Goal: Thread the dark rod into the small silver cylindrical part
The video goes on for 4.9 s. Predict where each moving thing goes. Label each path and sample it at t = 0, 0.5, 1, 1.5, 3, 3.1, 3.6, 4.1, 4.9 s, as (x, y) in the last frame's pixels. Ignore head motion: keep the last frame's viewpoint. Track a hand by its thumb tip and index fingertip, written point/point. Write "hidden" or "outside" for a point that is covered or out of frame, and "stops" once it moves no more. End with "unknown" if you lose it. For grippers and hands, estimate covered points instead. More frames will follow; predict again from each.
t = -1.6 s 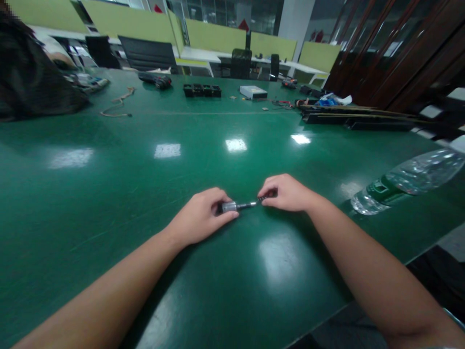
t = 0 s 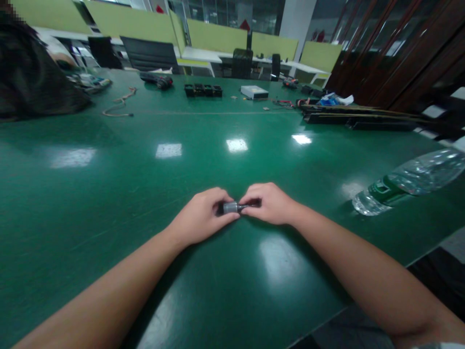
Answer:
dark rod piece: (249, 205) (253, 204) (265, 198) (252, 203) (253, 205) (254, 205) (258, 204) (263, 201) (249, 205)
right hand: (243, 211)/(239, 208) (249, 211)/(245, 209) (262, 206)/(259, 202) (246, 212)/(244, 208) (250, 211)/(243, 209) (250, 211)/(244, 209) (255, 210)/(250, 208) (259, 210)/(255, 205) (244, 212)/(238, 208)

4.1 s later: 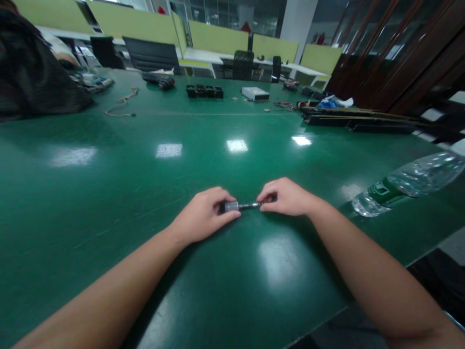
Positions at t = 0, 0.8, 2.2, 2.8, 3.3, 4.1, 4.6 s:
dark rod piece: (264, 201) (251, 204) (259, 203) (268, 201) (264, 202) (253, 204) (250, 204)
right hand: (261, 210)/(256, 205) (246, 212)/(240, 208) (254, 212)/(253, 208) (266, 209)/(264, 206) (258, 211)/(256, 207) (248, 210)/(242, 207) (244, 210)/(238, 207)

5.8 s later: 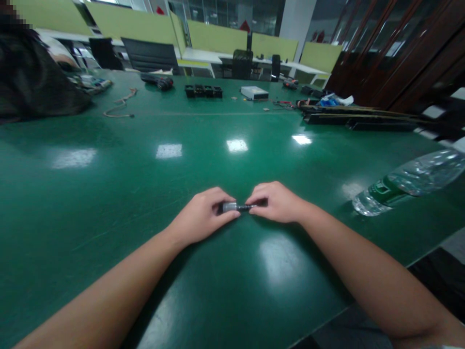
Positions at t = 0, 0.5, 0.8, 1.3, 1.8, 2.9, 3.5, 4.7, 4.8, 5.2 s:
dark rod piece: (256, 205) (258, 204) (259, 203) (271, 200) (250, 205) (252, 206) (256, 205) (264, 202) (261, 203) (252, 206)
right hand: (251, 211)/(245, 209) (255, 211)/(249, 209) (255, 212)/(252, 209) (269, 206)/(266, 204) (243, 212)/(240, 210) (247, 212)/(242, 209) (251, 212)/(247, 209) (260, 211)/(257, 207) (256, 211)/(252, 207) (246, 214)/(240, 209)

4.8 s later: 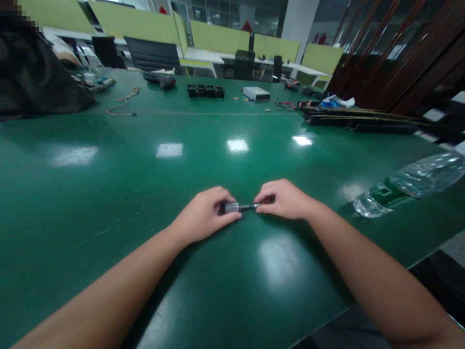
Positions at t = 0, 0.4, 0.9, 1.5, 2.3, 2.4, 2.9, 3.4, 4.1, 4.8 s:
dark rod piece: (262, 203) (254, 206) (252, 206) (254, 207) (261, 205) (263, 204) (270, 201) (252, 206) stops
right hand: (257, 211)/(254, 207) (248, 213)/(242, 208) (246, 213)/(242, 210) (249, 213)/(244, 211) (257, 213)/(254, 211) (260, 212)/(256, 210) (268, 211)/(264, 207) (245, 214)/(241, 210) (247, 214)/(242, 211) (253, 214)/(247, 211)

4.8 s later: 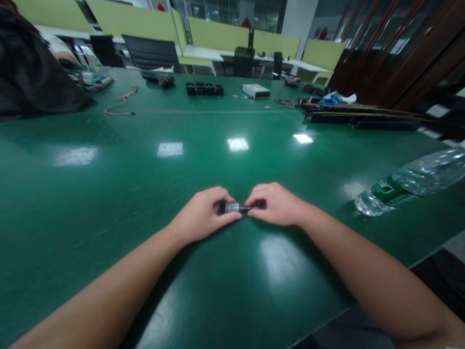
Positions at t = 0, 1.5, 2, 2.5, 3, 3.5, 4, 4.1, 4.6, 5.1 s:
dark rod piece: (254, 207) (250, 206) (250, 206) (251, 205) (253, 205) (257, 205) (263, 203) (270, 200) (259, 203) (252, 204)
right hand: (251, 213)/(246, 210) (244, 214)/(239, 210) (242, 214)/(239, 210) (244, 212)/(241, 209) (249, 213)/(244, 210) (253, 213)/(249, 210) (261, 211)/(257, 208) (267, 208)/(263, 205) (253, 213)/(250, 208) (244, 210)/(241, 208)

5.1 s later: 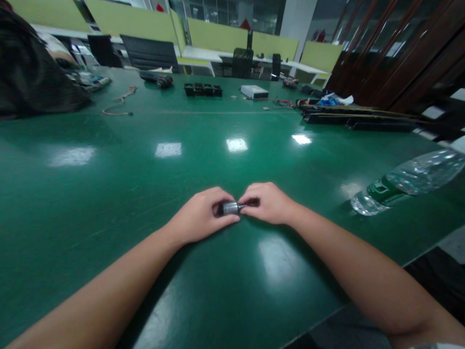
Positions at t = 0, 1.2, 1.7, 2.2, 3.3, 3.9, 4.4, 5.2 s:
right hand: (242, 211)/(239, 208) (248, 212)/(245, 209) (250, 212)/(247, 209) (253, 211)/(250, 207) (241, 211)/(238, 207) (244, 212)/(238, 209) (246, 212)/(241, 209) (249, 212)/(244, 209)

